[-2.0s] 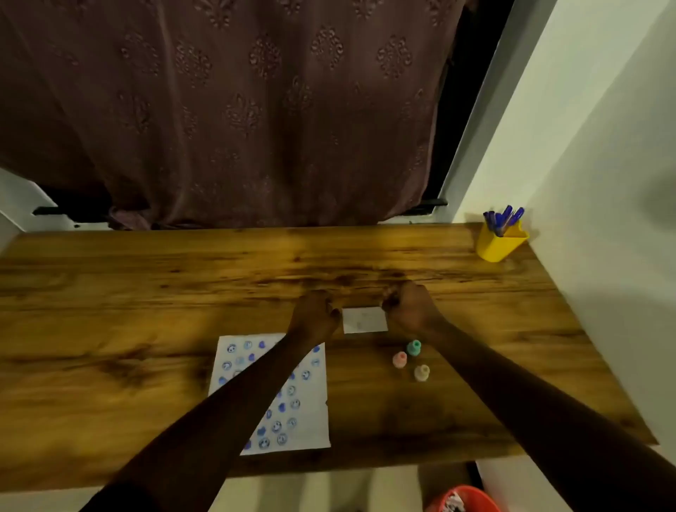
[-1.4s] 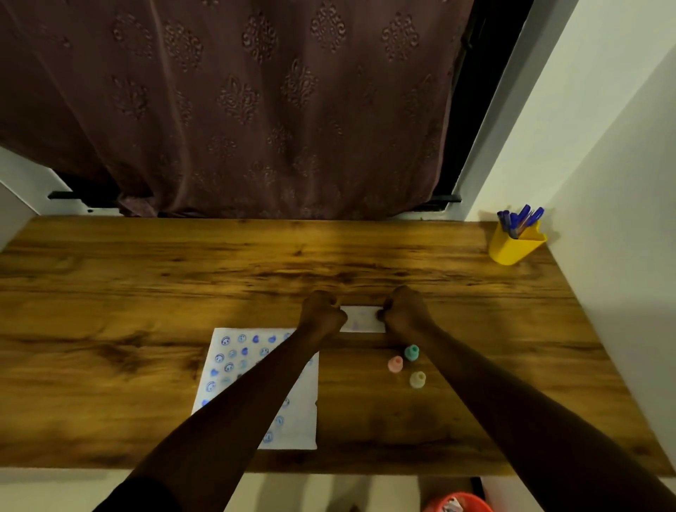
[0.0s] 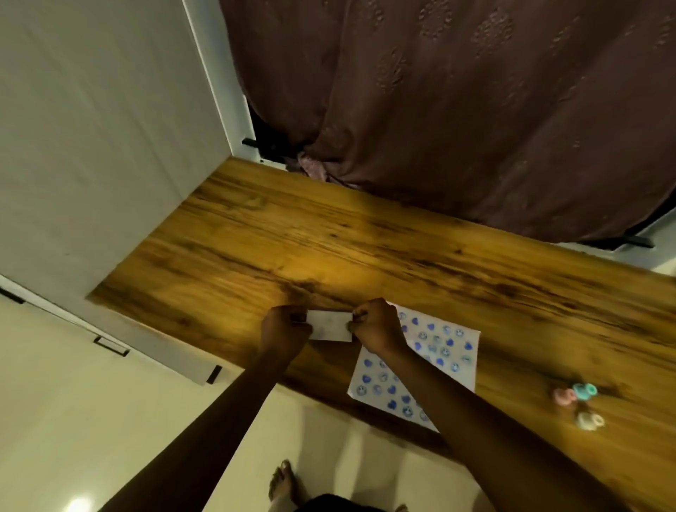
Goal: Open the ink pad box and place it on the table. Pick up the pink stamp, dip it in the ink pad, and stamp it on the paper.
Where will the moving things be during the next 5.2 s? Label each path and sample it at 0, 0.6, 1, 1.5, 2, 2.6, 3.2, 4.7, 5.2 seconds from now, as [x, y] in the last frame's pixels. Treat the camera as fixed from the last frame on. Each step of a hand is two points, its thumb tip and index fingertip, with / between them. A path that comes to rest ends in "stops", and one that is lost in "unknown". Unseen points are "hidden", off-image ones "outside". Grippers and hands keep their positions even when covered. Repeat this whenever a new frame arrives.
ink pad box with white lid: [330, 325] [326, 330] [329, 330] [330, 329] [324, 325] [322, 318] [324, 319] [319, 314] [319, 314]
pink stamp: [564, 396] [564, 396] [564, 396] [564, 396] [564, 396] [564, 396] [564, 396] [561, 391] [500, 341]
left hand: [307, 330]/[307, 318] [318, 333]/[315, 311] [322, 338]/[326, 319] [319, 333]/[329, 319] [320, 300]/[328, 300] [316, 287]/[320, 287] [316, 293]/[324, 283] [514, 386]/[517, 370] [493, 348]/[501, 329]
right hand: [350, 323]/[355, 321] [348, 323]/[349, 320] [352, 337]/[351, 332] [344, 339]/[350, 337] [346, 337]/[346, 336] [350, 336]/[347, 338] [351, 333]/[348, 333] [572, 391]/[569, 395] [514, 340]/[510, 336]

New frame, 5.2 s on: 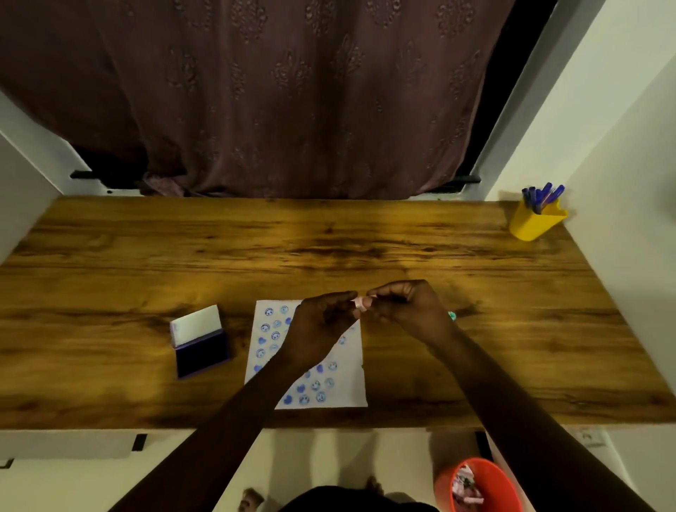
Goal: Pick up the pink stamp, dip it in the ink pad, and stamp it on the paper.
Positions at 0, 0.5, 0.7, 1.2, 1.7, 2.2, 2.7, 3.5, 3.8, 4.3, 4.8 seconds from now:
pink stamp: [363, 303] [292, 304] [267, 303] [198, 340] [198, 353] [195, 353] [275, 335] [346, 348] [347, 348] [351, 337] [337, 346]
pink stamp cap: hidden [282, 306] [243, 309] [160, 319] [156, 329] [162, 326] [225, 330] [294, 340] [296, 341] [297, 335] [323, 343]
left hand: [355, 312]/[358, 293] [278, 315]/[282, 303] [243, 316]/[247, 306] [159, 327]/[161, 320] [156, 334]/[155, 325] [164, 334]/[165, 324] [225, 337]/[227, 330] [294, 346]/[292, 338] [295, 346]/[293, 339] [297, 341]/[297, 332] [317, 354]/[323, 338]
right hand: [366, 300]/[366, 297] [297, 311]/[294, 297] [269, 311]/[266, 295] [200, 331]/[202, 339] [198, 349]/[199, 338] [198, 346]/[198, 343] [269, 337]/[267, 324] [344, 346]/[343, 342] [344, 346]/[343, 341] [345, 339]/[346, 336] [333, 353]/[335, 336]

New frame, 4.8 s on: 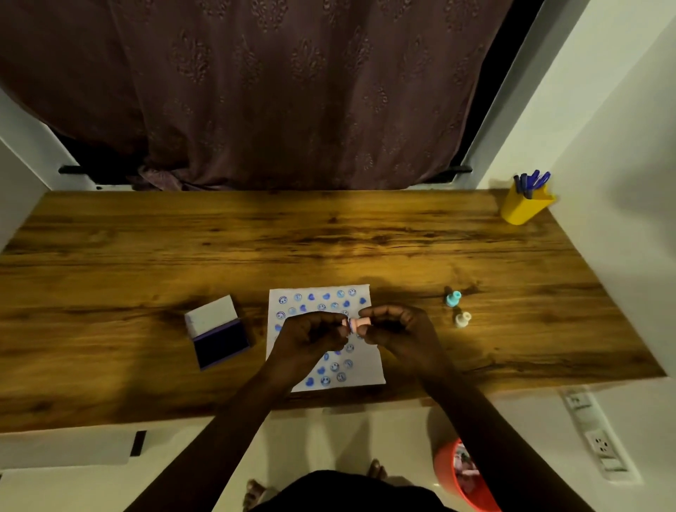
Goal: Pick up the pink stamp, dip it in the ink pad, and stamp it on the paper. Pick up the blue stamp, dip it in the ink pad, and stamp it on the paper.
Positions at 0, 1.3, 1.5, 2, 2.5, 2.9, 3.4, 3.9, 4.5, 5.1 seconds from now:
pink stamp: [360, 324] [421, 299] stops
turquoise blue stamp: [453, 299] hidden hidden hidden [453, 290] [402, 289] [355, 311] [331, 303] [228, 329] [218, 341]
turquoise stamp cap: hidden hidden hidden hidden hidden hidden [351, 310] [290, 306] [179, 334] [161, 342]
left hand: [341, 333]/[344, 319] [367, 331]/[368, 321] [371, 331]/[376, 321] [377, 331]/[381, 323] [382, 329]/[384, 321] [376, 312]/[371, 291] [351, 321]/[352, 305] [293, 315]/[291, 304] [182, 341]/[184, 333] [165, 348]/[165, 340]
right hand: [359, 330]/[358, 314] [424, 297]/[424, 301] [425, 297]/[423, 302] [450, 295]/[448, 275] [458, 291]/[455, 285] [410, 289]/[409, 276] [364, 311]/[361, 299] [334, 308]/[334, 294] [232, 328]/[219, 319] [220, 341]/[212, 333]

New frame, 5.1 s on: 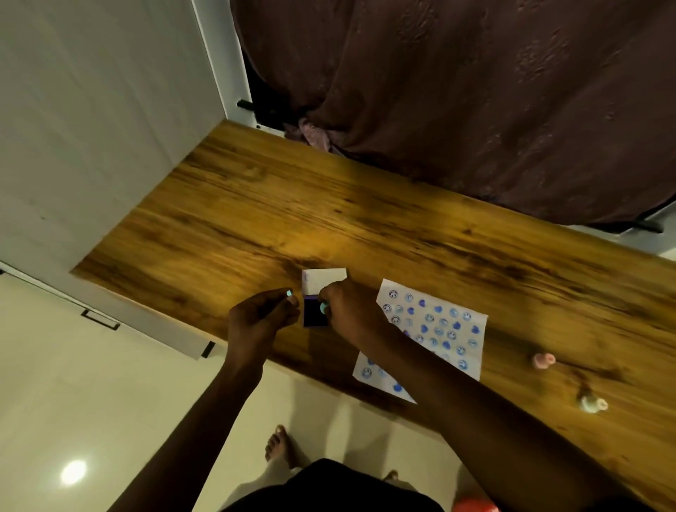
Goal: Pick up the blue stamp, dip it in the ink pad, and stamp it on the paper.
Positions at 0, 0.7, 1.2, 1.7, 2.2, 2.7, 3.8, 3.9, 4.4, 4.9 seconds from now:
turquoise blue stamp: [324, 308] [417, 320] [485, 370] [467, 375] [464, 376] [517, 359] [505, 379] [510, 379] [578, 373] [564, 368]
turquoise stamp cap: [289, 293] [364, 302] [416, 327] [422, 334] [428, 333] [458, 344] [505, 378] [509, 379] hidden hidden
left hand: [292, 300]/[292, 292] [364, 312]/[365, 304] [417, 335]/[414, 324] [424, 341]/[420, 329] [431, 342]/[427, 330] [460, 357]/[459, 339] [500, 391]/[513, 373] [504, 394]/[514, 370] [468, 338]/[470, 339] [468, 345]/[470, 346]
right hand: [328, 311]/[323, 299] [415, 324]/[417, 308] [492, 376]/[489, 366] [467, 379]/[467, 364] [466, 373]/[464, 359] [519, 369]/[527, 353] [521, 386]/[520, 380] [526, 388]/[524, 376] [587, 380]/[585, 368] [573, 372]/[568, 359]

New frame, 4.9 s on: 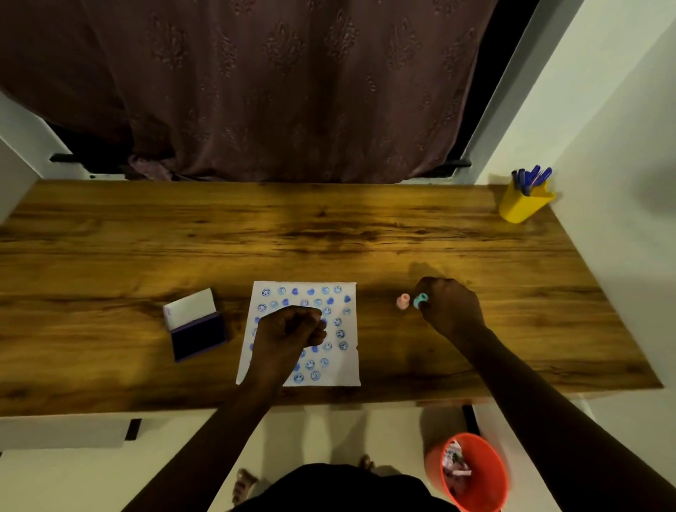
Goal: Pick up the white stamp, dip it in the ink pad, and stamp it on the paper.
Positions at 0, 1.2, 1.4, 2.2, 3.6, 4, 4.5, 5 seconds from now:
white stamp: hidden [339, 313] [307, 320] [211, 326] [179, 323] [285, 314] [345, 354] [339, 355]
white stamp cap: hidden hidden [302, 318] [173, 347] [127, 361] [214, 330] [267, 324] [262, 326]
left hand: [317, 314]/[319, 314] [322, 327]/[320, 302] [301, 330]/[298, 308] [172, 351]/[178, 343] [127, 371]/[129, 360] [215, 336]/[215, 331] [265, 332]/[267, 326] [260, 334]/[261, 329]
right hand: [423, 301]/[418, 292] [346, 308]/[343, 304] [314, 317]/[311, 311] [214, 332]/[203, 319] [179, 325]/[179, 315] [283, 323]/[286, 304] [342, 357]/[341, 348] [338, 358]/[336, 347]

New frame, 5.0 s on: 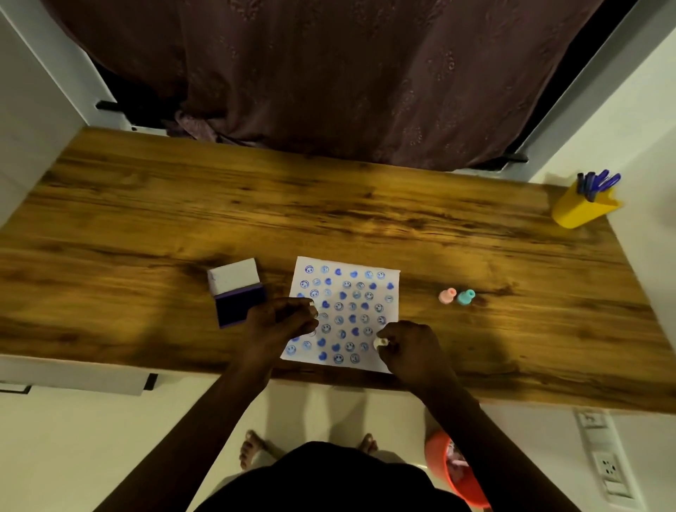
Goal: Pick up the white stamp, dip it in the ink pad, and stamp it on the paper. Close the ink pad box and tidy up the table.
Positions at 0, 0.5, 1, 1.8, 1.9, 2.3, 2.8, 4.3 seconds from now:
white stamp: [380, 342] [382, 340] [411, 328] [408, 339] [410, 339] [453, 326] [463, 314] [460, 316]
white stamp cap: [312, 304] [323, 302] [376, 323] [398, 337] [401, 337] hidden hidden hidden
left hand: [310, 312]/[310, 307] [322, 308]/[322, 300] [373, 330]/[374, 320] [391, 336]/[397, 328] [393, 337]/[399, 327] [400, 339]/[403, 332] [382, 334]/[384, 329] [218, 305]/[220, 297]
right hand: [379, 344]/[378, 333] [381, 343]/[380, 335] [411, 334]/[411, 315] [410, 346]/[409, 330] [413, 343]/[410, 329] [450, 329]/[460, 320] [467, 310]/[461, 305] [303, 280]/[303, 274]

